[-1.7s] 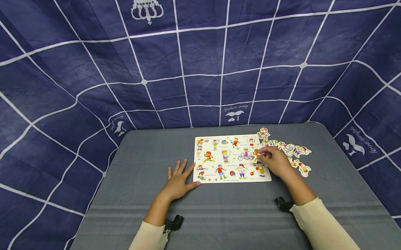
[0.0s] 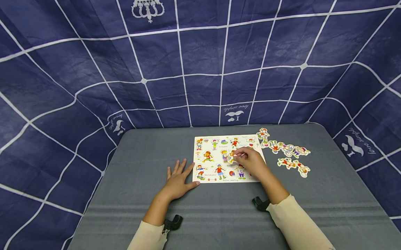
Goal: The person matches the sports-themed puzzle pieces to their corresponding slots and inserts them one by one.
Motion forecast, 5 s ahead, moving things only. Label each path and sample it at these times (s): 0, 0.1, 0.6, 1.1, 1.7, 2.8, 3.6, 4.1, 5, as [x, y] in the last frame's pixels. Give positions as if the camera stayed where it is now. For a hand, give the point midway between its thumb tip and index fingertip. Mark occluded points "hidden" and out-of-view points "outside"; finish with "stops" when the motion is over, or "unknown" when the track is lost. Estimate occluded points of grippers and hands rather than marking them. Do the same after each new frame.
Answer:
running child puzzle piece: [232, 158] [231, 158] [222, 157] [213, 157] [207, 156] stops
right hand: [233, 158] [231, 158] [222, 158] [213, 156] [205, 156] [205, 157] [207, 153] [210, 150] [220, 149]

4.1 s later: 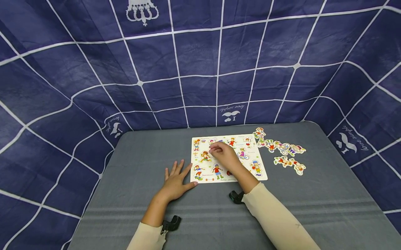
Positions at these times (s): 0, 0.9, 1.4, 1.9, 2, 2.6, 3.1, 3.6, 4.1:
right hand: [207, 150] [217, 149] [227, 148] [237, 150] [240, 150] [253, 151] [265, 154] [274, 157] [280, 159]

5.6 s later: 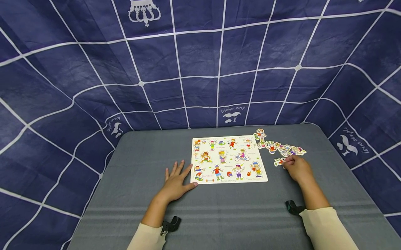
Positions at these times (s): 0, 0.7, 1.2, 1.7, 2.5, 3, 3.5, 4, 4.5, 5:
soccer player puzzle piece: [282, 162] [279, 160] [275, 157] [270, 153] [258, 148] [252, 146] [246, 145] [241, 145] [235, 144] [232, 144]
right hand: [286, 165] [283, 162] [279, 155] [273, 152] [261, 147] [255, 144] [248, 143] [241, 143] [235, 142] [231, 141]

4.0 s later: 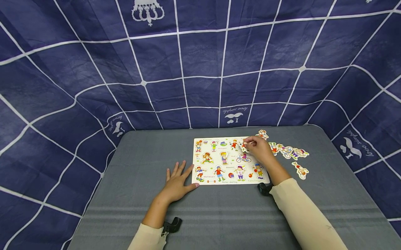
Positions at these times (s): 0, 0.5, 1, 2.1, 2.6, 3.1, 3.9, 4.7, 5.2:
soccer player puzzle piece: [243, 147] [237, 145] stops
right hand: [244, 144] [237, 143] [233, 142] [233, 144] [234, 143] [238, 139] [245, 139] [262, 141] [271, 142]

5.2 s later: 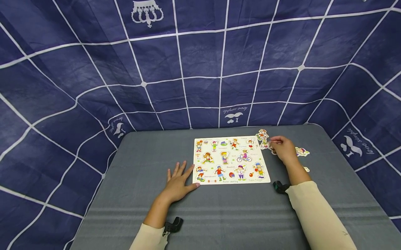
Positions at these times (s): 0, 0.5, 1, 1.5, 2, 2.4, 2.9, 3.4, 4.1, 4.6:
roller skater puzzle piece: [272, 147] [272, 147] [272, 148] [272, 147] [271, 146] [270, 146] [266, 147] [262, 146] [253, 150] [245, 153]
right hand: [271, 142] [274, 146] [274, 148] [274, 148] [275, 146] [273, 146] [269, 147] [263, 145] [253, 149] [246, 152]

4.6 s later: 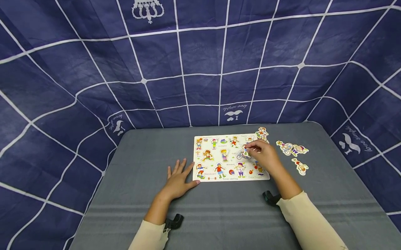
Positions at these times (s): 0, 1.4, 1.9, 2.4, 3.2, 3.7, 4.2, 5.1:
roller skater puzzle piece: [246, 151] [224, 168] [219, 172] stops
right hand: [246, 150] [222, 167] [219, 171] [217, 173] [218, 168] [225, 159] [238, 154] [269, 151]

